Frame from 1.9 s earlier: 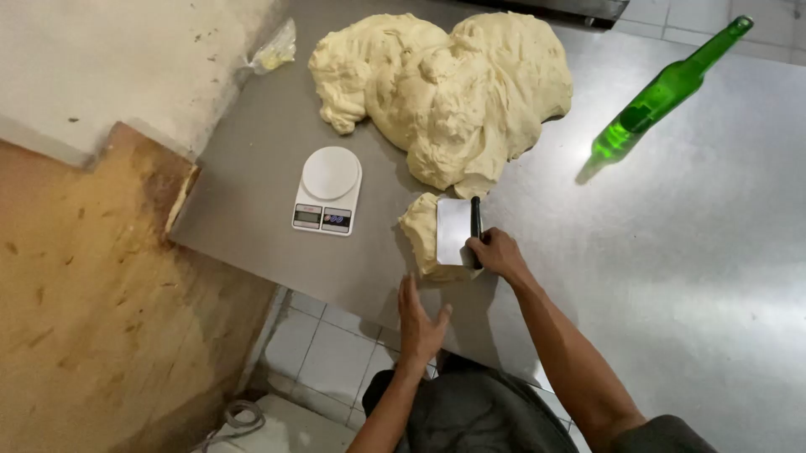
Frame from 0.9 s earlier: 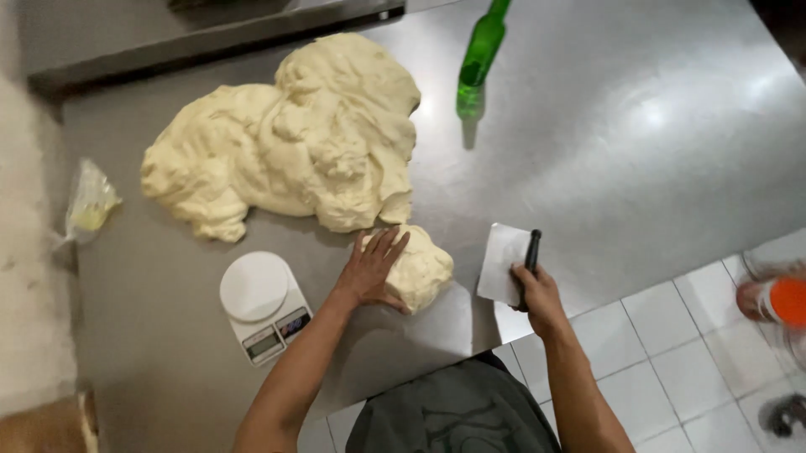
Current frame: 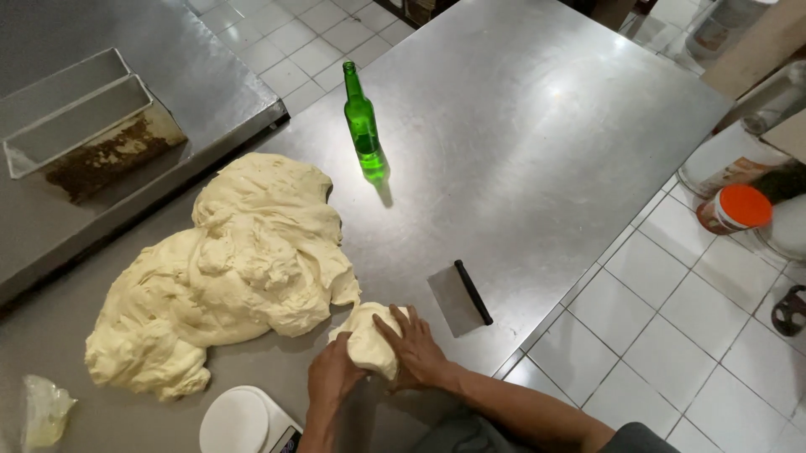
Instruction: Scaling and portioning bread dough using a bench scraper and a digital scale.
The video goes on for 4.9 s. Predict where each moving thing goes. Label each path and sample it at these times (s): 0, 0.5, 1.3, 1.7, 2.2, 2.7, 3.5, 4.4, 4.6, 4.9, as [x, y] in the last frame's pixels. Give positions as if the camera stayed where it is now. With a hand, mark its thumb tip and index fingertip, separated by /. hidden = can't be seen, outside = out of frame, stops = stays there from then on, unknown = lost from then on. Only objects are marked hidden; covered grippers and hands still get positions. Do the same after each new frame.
metal bench scraper with black handle: [460, 297] [460, 297] [460, 297] [460, 297] [426, 255] [449, 243] [346, 319] [369, 327] [382, 319] [407, 318]
white digital kitchen scale: [249, 430] [249, 430] [249, 430] [249, 430] [217, 439] outside outside outside stops
oblong piece of dough: [371, 338] [345, 364] [346, 361] [356, 363] [290, 394] [290, 394] [290, 394] [301, 367] [308, 370] [322, 368]
left hand: [372, 369]/[350, 334] [348, 398]/[327, 372] [378, 386]/[324, 347] [364, 389]/[343, 369] [284, 395]/[200, 439] outside outside [354, 387]/[315, 345] [357, 383]/[316, 353] [361, 373]/[321, 341]
right hand: [385, 393]/[379, 314] [391, 364]/[365, 339] [375, 401]/[326, 346] [379, 374]/[355, 360] [412, 278]/[414, 248] [453, 250]/[465, 233] [337, 320]/[340, 305] [358, 330]/[368, 306] [370, 322]/[380, 301] [397, 297]/[400, 304]

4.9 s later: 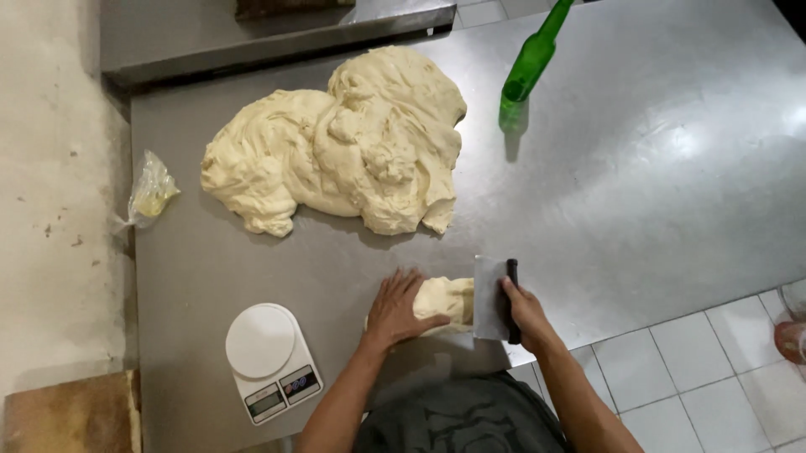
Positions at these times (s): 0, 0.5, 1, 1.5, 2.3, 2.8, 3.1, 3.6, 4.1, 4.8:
metal bench scraper with black handle: [495, 299] [478, 298] [471, 301] [475, 298] [446, 292] [451, 282] [449, 284] [453, 280] stops
oblong piece of dough: [446, 303] [438, 317] [429, 316] [421, 309] [397, 313] [407, 298] [393, 305] stops
left hand: [447, 323]/[420, 273] [434, 363]/[415, 304] [415, 343]/[404, 299] [414, 349]/[382, 288] [423, 307]/[408, 278] [406, 321]/[377, 289] stops
right hand: [507, 277]/[498, 284] [487, 269]/[490, 270] [467, 274]/[464, 284] [471, 278]/[481, 284] [444, 269]/[438, 290] [449, 259]/[441, 281] [446, 259]/[436, 278] [451, 255]/[441, 276] stops

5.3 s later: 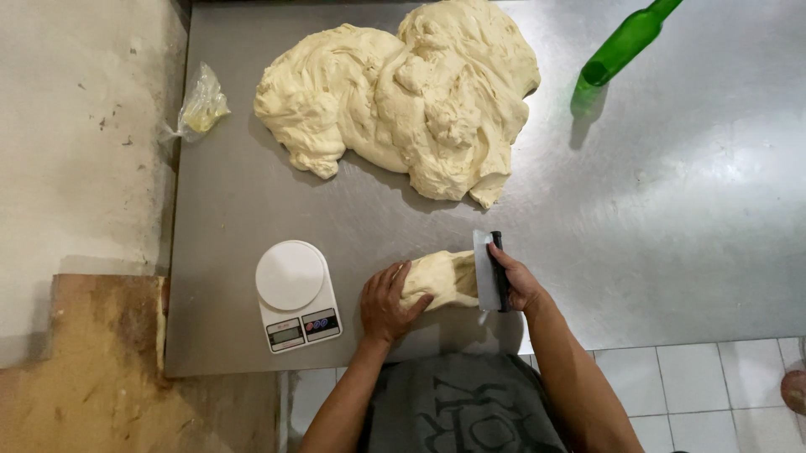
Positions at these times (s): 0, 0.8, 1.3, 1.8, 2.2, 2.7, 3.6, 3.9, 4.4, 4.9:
metal bench scraper with black handle: [489, 271] [489, 272] [489, 271] [477, 263] [433, 261] [422, 247] [417, 261] [416, 271] [433, 262] [417, 268]
oblong piece of dough: [436, 279] [435, 280] [436, 279] [431, 270] [460, 258] [457, 248] [454, 259] stops
small round dough portion: hidden hidden hidden hidden hidden hidden [297, 266] [263, 254] [224, 253] [224, 253]
left hand: [431, 295]/[408, 263] [431, 296]/[407, 263] [431, 296]/[407, 263] [437, 314]/[395, 248] [428, 300]/[405, 248] [421, 291]/[403, 246] [342, 281]/[322, 243] [291, 270]/[283, 230] [429, 294]/[413, 276] [398, 290]/[392, 283]
right hand: [493, 244]/[475, 262] [492, 247]/[476, 266] [492, 246]/[476, 265] [482, 246]/[471, 254] [433, 263]/[450, 249] [425, 256]/[440, 247] [413, 257]/[435, 247] [412, 260]/[434, 248] [433, 255]/[435, 250] [419, 269]/[437, 252]

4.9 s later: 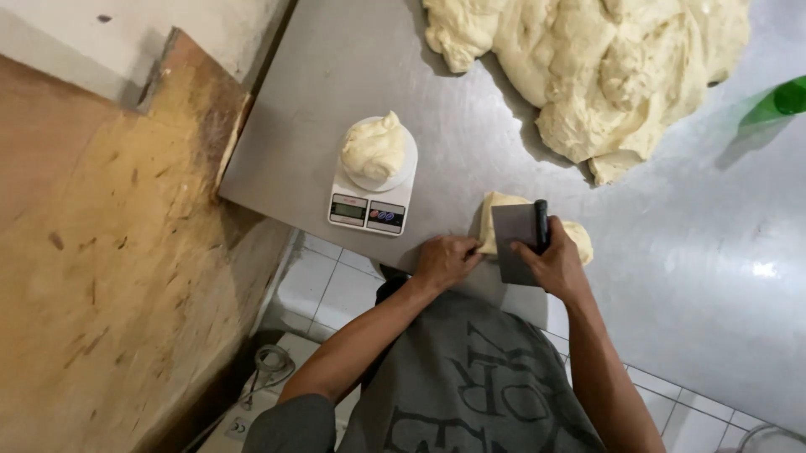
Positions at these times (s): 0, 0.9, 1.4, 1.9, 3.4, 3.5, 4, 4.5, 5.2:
metal bench scraper with black handle: [520, 243] [562, 275] [652, 330] [781, 333] [781, 333] [781, 333] [781, 333] [781, 333] [686, 280]
small round dough portion: [374, 147] [410, 177] hidden hidden outside outside outside outside [595, 363]
left hand: [482, 256]/[477, 247] [407, 198]/[380, 159] unknown
right hand: [518, 244]/[540, 234] [522, 269]/[533, 265] [602, 311]/[608, 316] [616, 288]/[580, 267] outside outside [755, 411]/[777, 412] [770, 401]/[772, 404] [550, 253]/[567, 262]

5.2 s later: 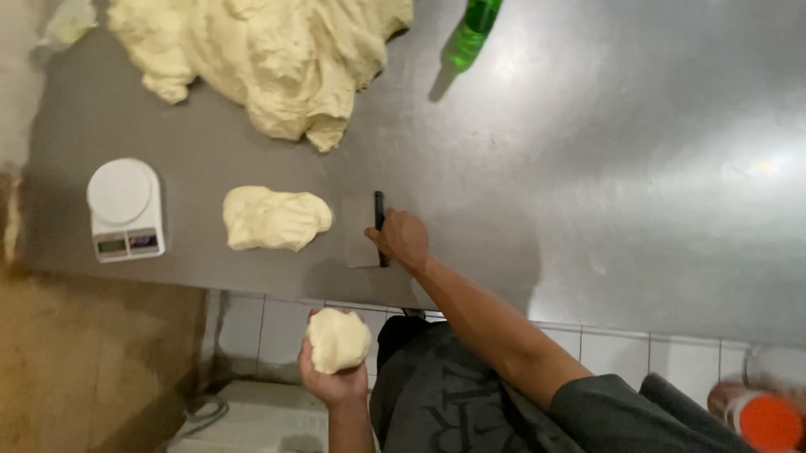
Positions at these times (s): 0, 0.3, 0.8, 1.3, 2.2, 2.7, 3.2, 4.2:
metal bench scraper with black handle: [366, 229] [414, 206] [515, 245] [708, 301] [781, 322] outside [763, 250] [758, 286]
small round dough portion: [338, 340] [316, 319] [385, 272] [477, 272] [540, 265] [486, 271] [513, 253] outside
left hand: [306, 337]/[321, 307] [283, 314]/[301, 287] [358, 252]/[379, 231] [459, 247]/[477, 235] [528, 234]/[546, 226] [468, 243]/[485, 230] [496, 237]/[506, 216] [569, 283]/[580, 267]
right hand: [367, 232]/[393, 232] [392, 238]/[419, 208] [445, 243]/[456, 233] [587, 287]/[599, 280] [711, 329]/[722, 326] [643, 282]/[641, 286] [566, 265]/[563, 244] outside

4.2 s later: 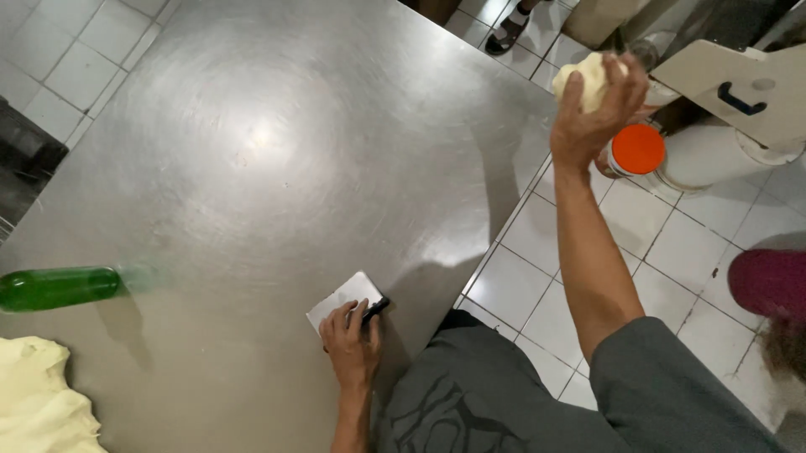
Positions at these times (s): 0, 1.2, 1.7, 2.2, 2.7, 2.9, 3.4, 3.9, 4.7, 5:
metal bench scraper with black handle: [346, 310] [336, 350] [347, 376] [365, 369] [386, 327] [386, 325] [372, 337] [315, 410] [294, 402] [270, 438]
small round dough portion: [589, 83] [533, 89] [533, 89] [533, 89] [533, 89] [533, 89] [533, 89] [533, 89] hidden hidden
left hand: [373, 316]/[362, 300] [353, 376]/[358, 357] [354, 402]/[363, 388] [377, 407]/[390, 395] [400, 366]/[400, 349] [397, 357]/[395, 342] [389, 362]/[379, 352] [346, 412]/[321, 418] [332, 397]/[321, 384] outside/[298, 448]
right hand: [569, 86]/[593, 64] [372, 322]/[376, 314] [339, 339]/[343, 333] [319, 273]/[329, 268] [594, 275]/[619, 256] [596, 278]/[623, 265] [570, 238]/[578, 212] [388, 310]/[378, 282] [348, 379]/[337, 358] outside

